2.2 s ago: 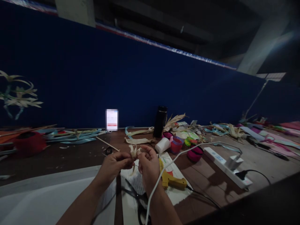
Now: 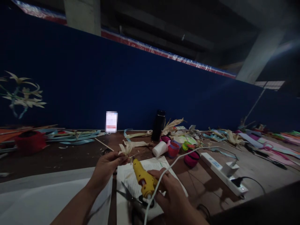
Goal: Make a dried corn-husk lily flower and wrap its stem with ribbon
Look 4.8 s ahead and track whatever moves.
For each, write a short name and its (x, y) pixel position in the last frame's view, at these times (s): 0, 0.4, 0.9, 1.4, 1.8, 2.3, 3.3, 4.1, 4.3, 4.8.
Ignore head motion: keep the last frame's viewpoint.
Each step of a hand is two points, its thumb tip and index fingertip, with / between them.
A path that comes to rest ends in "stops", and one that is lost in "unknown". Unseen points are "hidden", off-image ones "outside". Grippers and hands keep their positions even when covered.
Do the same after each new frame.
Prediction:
yellow hot glue gun: (144, 179) (144, 179) (141, 181) (140, 181) (141, 180) (141, 180) (141, 182) (141, 182) (142, 181) (156, 179)
right hand: (155, 192)/(149, 173) (151, 190)/(147, 173) (147, 193)/(145, 178) (148, 193)/(144, 179) (148, 192)/(145, 178) (149, 193)/(145, 179) (149, 193)/(145, 181) (150, 194)/(146, 181) (150, 193)/(147, 180) (169, 192)/(162, 176)

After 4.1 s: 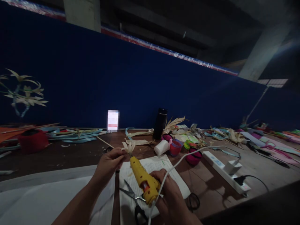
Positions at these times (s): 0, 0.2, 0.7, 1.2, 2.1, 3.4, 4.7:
corn-husk lily flower: (129, 148) (129, 148) (129, 149) (130, 148) (131, 152) (130, 153) (131, 156)
yellow hot glue gun: (145, 180) (146, 179) (159, 177) (161, 182) (169, 185) stops
left hand: (128, 155)/(126, 157) (128, 155)/(127, 155) (127, 154)/(125, 155) (128, 155)/(126, 155) (129, 157)/(129, 158) (126, 158)/(128, 158) (128, 161)/(129, 160)
right hand: (154, 192)/(149, 179) (154, 191)/(150, 178) (172, 190)/(165, 174) (174, 188)/(169, 167) (134, 155)/(134, 154) (132, 157)/(133, 152) (132, 160)/(143, 141)

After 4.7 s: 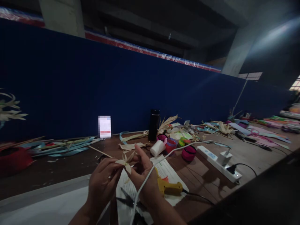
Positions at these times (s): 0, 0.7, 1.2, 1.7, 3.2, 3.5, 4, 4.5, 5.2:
corn-husk lily flower: (125, 162) (124, 162) (124, 163) (124, 165) (126, 158) (126, 159) (129, 167) (131, 170) (130, 170)
left hand: (122, 168)/(123, 166) (120, 168)/(122, 167) (122, 168)/(122, 165) (123, 168)/(123, 165) (127, 166)/(126, 166) (126, 166)/(128, 165) (123, 172)/(127, 167) (125, 174)/(130, 170) (126, 175)/(131, 171)
right hand: (125, 167)/(136, 145) (125, 169)/(134, 145) (124, 168)/(133, 146) (127, 169)/(133, 146) (130, 166)/(129, 164) (129, 166)/(128, 165) (138, 167)/(136, 165) (135, 168)/(135, 170) (134, 166)/(133, 168)

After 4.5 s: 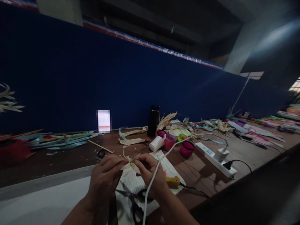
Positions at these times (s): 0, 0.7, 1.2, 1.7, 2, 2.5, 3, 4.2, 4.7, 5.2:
corn-husk lily flower: (130, 163) (130, 163) (114, 149) (105, 146) (98, 143) (104, 143) (117, 148) (121, 149) stops
small corn-husk petal: hidden hidden hidden hidden hidden (125, 167) (130, 150) stops
left hand: (125, 167)/(130, 164) (125, 168)/(130, 165) (113, 155)/(114, 153) (107, 150)/(106, 148) (100, 147)/(99, 146) (105, 149)/(105, 147) (116, 154)/(116, 154) (119, 156)/(120, 155) stops
right hand: (134, 161)/(134, 163) (133, 160)/(133, 162) (144, 159)/(142, 159) (126, 176)/(127, 176) (123, 178)/(125, 175) (128, 159)/(128, 161) (134, 148)/(136, 147) (132, 149)/(135, 149) stops

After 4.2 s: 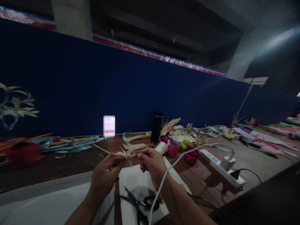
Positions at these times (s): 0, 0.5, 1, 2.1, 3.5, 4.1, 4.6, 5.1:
yellow hot glue gun: hidden hidden hidden (163, 182) (145, 183) stops
right hand: (138, 154)/(140, 154) (138, 155)/(139, 155) (137, 155)/(139, 153) (176, 195)/(167, 177) (154, 195)/(147, 186) (154, 194)/(149, 185) stops

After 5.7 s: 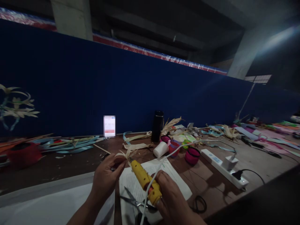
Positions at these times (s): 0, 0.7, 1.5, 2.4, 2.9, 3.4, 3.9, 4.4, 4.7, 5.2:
yellow hot glue gun: (146, 182) (146, 183) (147, 183) (161, 186) (171, 189) stops
left hand: (125, 162)/(126, 162) (125, 161)/(126, 162) (125, 161)/(126, 162) (126, 158)/(125, 159) (128, 161)/(128, 163) (127, 163)/(129, 162) (128, 164)/(128, 163) (125, 166)/(126, 164) stops
right hand: (154, 194)/(150, 186) (154, 195)/(149, 186) (154, 195)/(149, 183) (169, 178)/(166, 166) (135, 157)/(135, 160) (135, 157)/(134, 162) (133, 158)/(132, 164) stops

